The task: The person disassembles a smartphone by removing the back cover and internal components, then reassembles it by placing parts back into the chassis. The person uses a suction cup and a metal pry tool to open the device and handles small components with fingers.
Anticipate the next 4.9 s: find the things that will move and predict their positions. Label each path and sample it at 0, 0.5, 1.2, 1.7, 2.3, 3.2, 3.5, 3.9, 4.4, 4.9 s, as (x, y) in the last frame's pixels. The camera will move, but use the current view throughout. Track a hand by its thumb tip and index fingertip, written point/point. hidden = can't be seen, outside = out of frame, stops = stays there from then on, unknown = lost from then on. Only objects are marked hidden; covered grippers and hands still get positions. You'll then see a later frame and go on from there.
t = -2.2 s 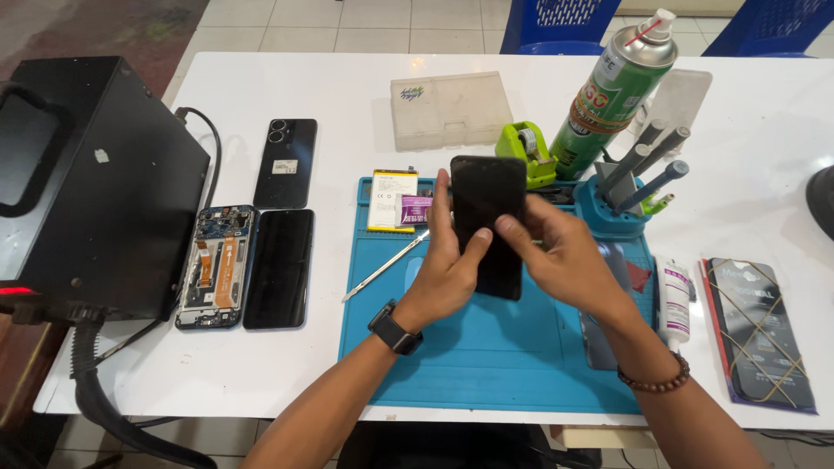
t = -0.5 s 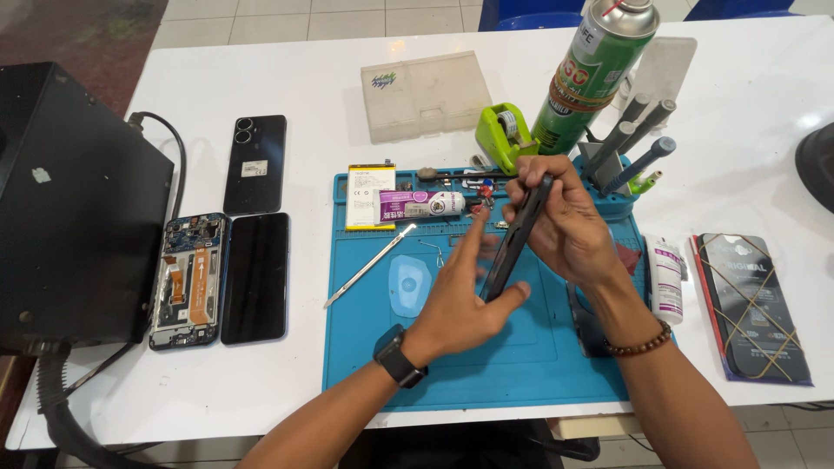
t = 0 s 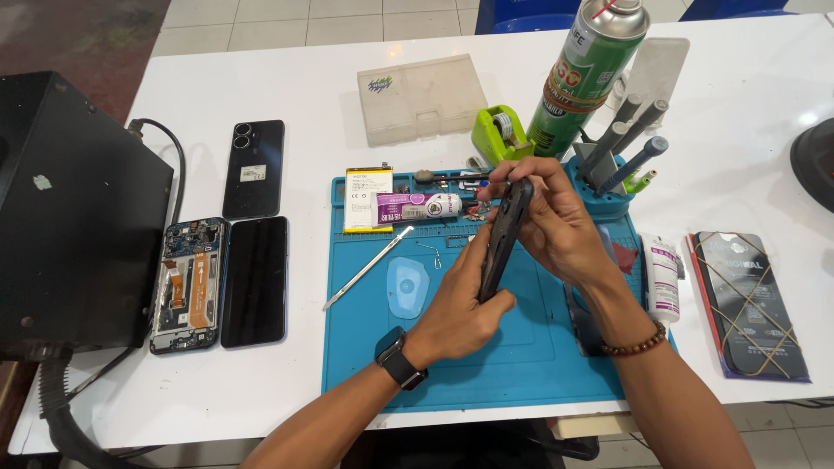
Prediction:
black smartphone with back cover removed: (504, 240) (500, 240) (499, 225) (502, 234) (477, 304) (473, 304) (479, 317) (484, 322) (493, 323) (469, 309)
blue-grey precision screwdriver: (633, 165) (633, 165) (633, 165) (633, 165) (625, 169) (415, 210) (386, 243) (385, 227) (393, 254) (359, 281)
light blue plastic pry card: (407, 287) (407, 287) (407, 287) (407, 287) (407, 287) (407, 287) (407, 287) (390, 299) (387, 319) (348, 337)
left hand: (509, 297)/(490, 213) (502, 298)/(485, 216) (504, 281)/(459, 205) (491, 293)/(466, 204) (451, 353)/(466, 264) (410, 240)/(408, 237) (424, 283)/(377, 268) (410, 278)/(381, 253) (400, 303)/(376, 282) (371, 337)/(341, 304)
right hand: (533, 190)/(515, 174) (535, 189)/(514, 174) (579, 185)/(513, 150) (587, 163)/(544, 150) (624, 155)/(661, 133) (501, 353)/(487, 261) (509, 358)/(498, 270) (511, 362)/(501, 282) (520, 367)/(493, 287) (500, 352)/(481, 270)

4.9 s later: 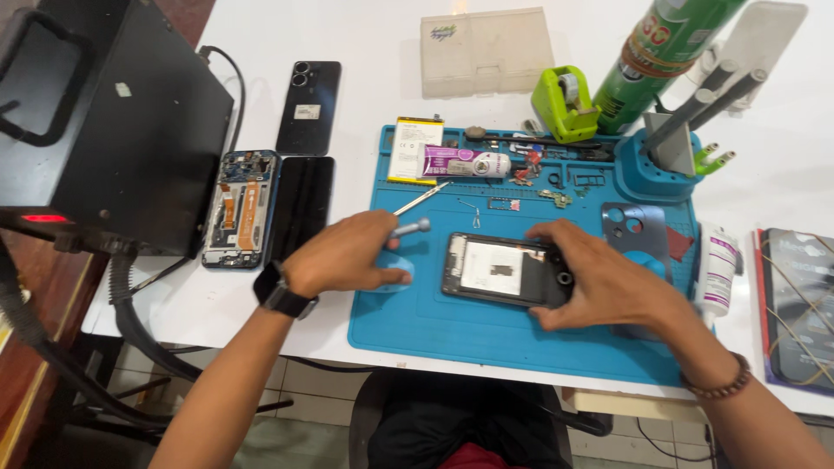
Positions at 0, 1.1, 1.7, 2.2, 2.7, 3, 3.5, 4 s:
black smartphone with back cover removed: (511, 272) (495, 260) (493, 265) (497, 261) (497, 265) stops
blue-grey precision screwdriver: (404, 231) (515, 189) (542, 209) (549, 201) (537, 191) (531, 196) (531, 187) (528, 207)
light blue plastic pry card: (394, 272) (381, 257) stops
left hand: (409, 285)/(385, 250) (527, 219)/(520, 157) (537, 235)/(557, 179) (548, 224)/(560, 167) (548, 221)/(551, 148) (547, 224)/(543, 153) (539, 210)/(544, 148) (529, 202)/(540, 173)
right hand: (536, 318)/(529, 235) (532, 315)/(529, 210) (532, 314)/(538, 226) (531, 316)/(538, 214) (524, 272)/(537, 234) (534, 257)/(535, 238) (532, 255)/(532, 236) (525, 253)/(535, 241)

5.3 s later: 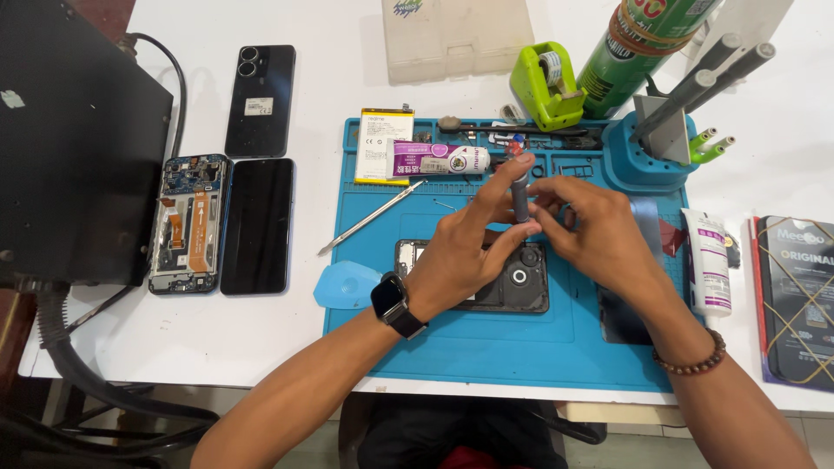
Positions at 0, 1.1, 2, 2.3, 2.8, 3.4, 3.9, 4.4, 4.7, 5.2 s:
blue-grey precision screwdriver: (520, 199) (554, 214) (535, 198) (556, 207) (584, 224) (563, 221) (560, 225) (510, 181) (507, 207) (527, 246)
left hand: (533, 236)/(521, 158) (547, 210)/(573, 181) (547, 229)/(539, 153) (550, 236)/(568, 165) (585, 251)/(616, 190) (563, 220)/(583, 189) (561, 228)/(583, 195) (529, 207)/(493, 123) (517, 241)/(516, 155) (522, 271)/(557, 205)
right hand: (535, 214)/(532, 190) (553, 256)/(540, 207) (559, 257)/(550, 229) (558, 264)/(553, 225) (554, 268)/(564, 240) (556, 258)/(551, 221) (555, 259)/(551, 227) (543, 268)/(542, 246) (544, 261)/(542, 246) (544, 261)/(539, 243)

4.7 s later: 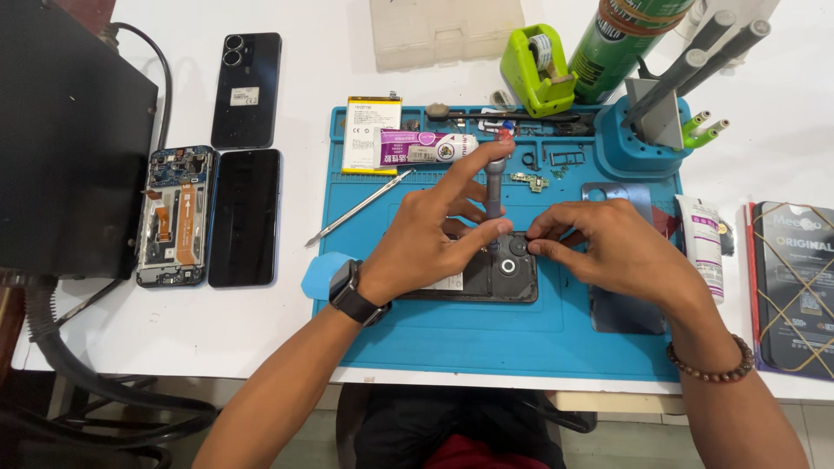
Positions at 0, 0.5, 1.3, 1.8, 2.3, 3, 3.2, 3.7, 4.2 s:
blue-grey precision screwdriver: (494, 195) (515, 236) (510, 216) (513, 207) (548, 244) (554, 236) (536, 227) (524, 212) (513, 206)
left hand: (506, 231)/(502, 141) (510, 262)/(545, 192) (514, 223)/(527, 189) (526, 255)/(517, 159) (554, 285)/(590, 243) (543, 250)/(562, 217) (539, 262)/(554, 188) (531, 244)/(530, 172) (525, 240)/(513, 163)
right hand: (536, 250)/(533, 235) (536, 250)/(531, 232) (534, 250)/(534, 235) (542, 246)/(530, 232) (555, 250)/(537, 232) (554, 252)/(546, 231) (556, 252)/(541, 223) (552, 257)/(543, 232) (555, 230)/(548, 218)

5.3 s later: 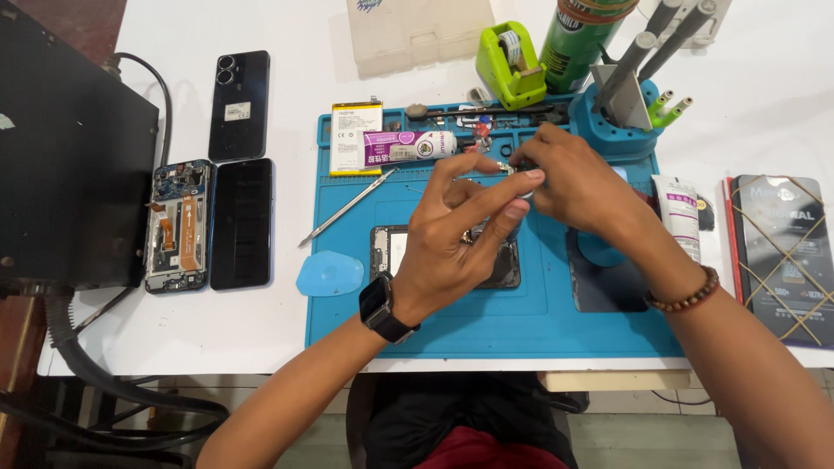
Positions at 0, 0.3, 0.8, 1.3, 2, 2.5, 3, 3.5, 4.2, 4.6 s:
blue-grey precision screwdriver: (513, 206) (513, 207) (493, 196) (497, 217) (533, 249) (530, 238) (526, 237) (480, 225) (513, 257) (509, 260)
left hand: (519, 212)/(531, 181) (525, 212)/(534, 183) (505, 220)/(486, 147) (511, 246)/(489, 171) (545, 268)/(551, 218) (530, 245)/(549, 216) (526, 251)/(533, 210) (498, 255)/(468, 178) (515, 266)/(527, 240) (507, 270)/(519, 243)
right hand: (529, 189)/(515, 158) (525, 174)/(521, 137) (517, 261)/(520, 236) (509, 202)/(502, 178) (556, 232)/(562, 216) (538, 276)/(534, 245) (520, 291)/(528, 262) (514, 297)/(515, 260) (515, 296)/(521, 262) (512, 300)/(514, 274)

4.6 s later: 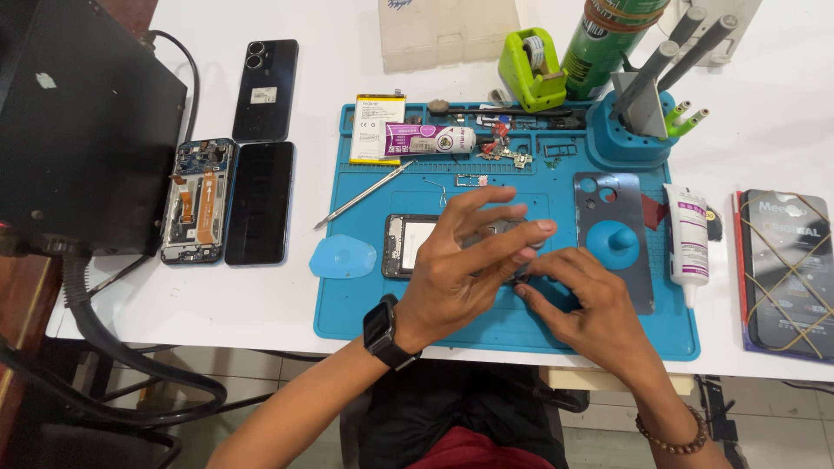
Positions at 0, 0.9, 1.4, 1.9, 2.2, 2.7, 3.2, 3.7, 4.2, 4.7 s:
blue-grey precision screwdriver: (528, 249) (480, 227) (505, 243) (496, 244) (487, 246) (496, 237) (490, 241) (446, 202) (463, 207) (460, 211)
left hand: (524, 260)/(541, 232) (490, 253)/(478, 188) (492, 270)/(508, 213) (506, 251)/(513, 221) (501, 251)/(507, 221) (505, 245)/(511, 215) (496, 275)/(497, 213) (466, 223)/(422, 161) (481, 235)/(450, 171) (478, 234)/(448, 173)
right hand: (523, 294)/(527, 269) (532, 278)/(528, 259) (553, 261)/(546, 235) (521, 190)/(514, 161) (552, 202)/(552, 188) (516, 192)/(527, 181) (517, 280)/(514, 249) (508, 254)/(508, 241) (511, 222)/(502, 195) (510, 247)/(502, 216)

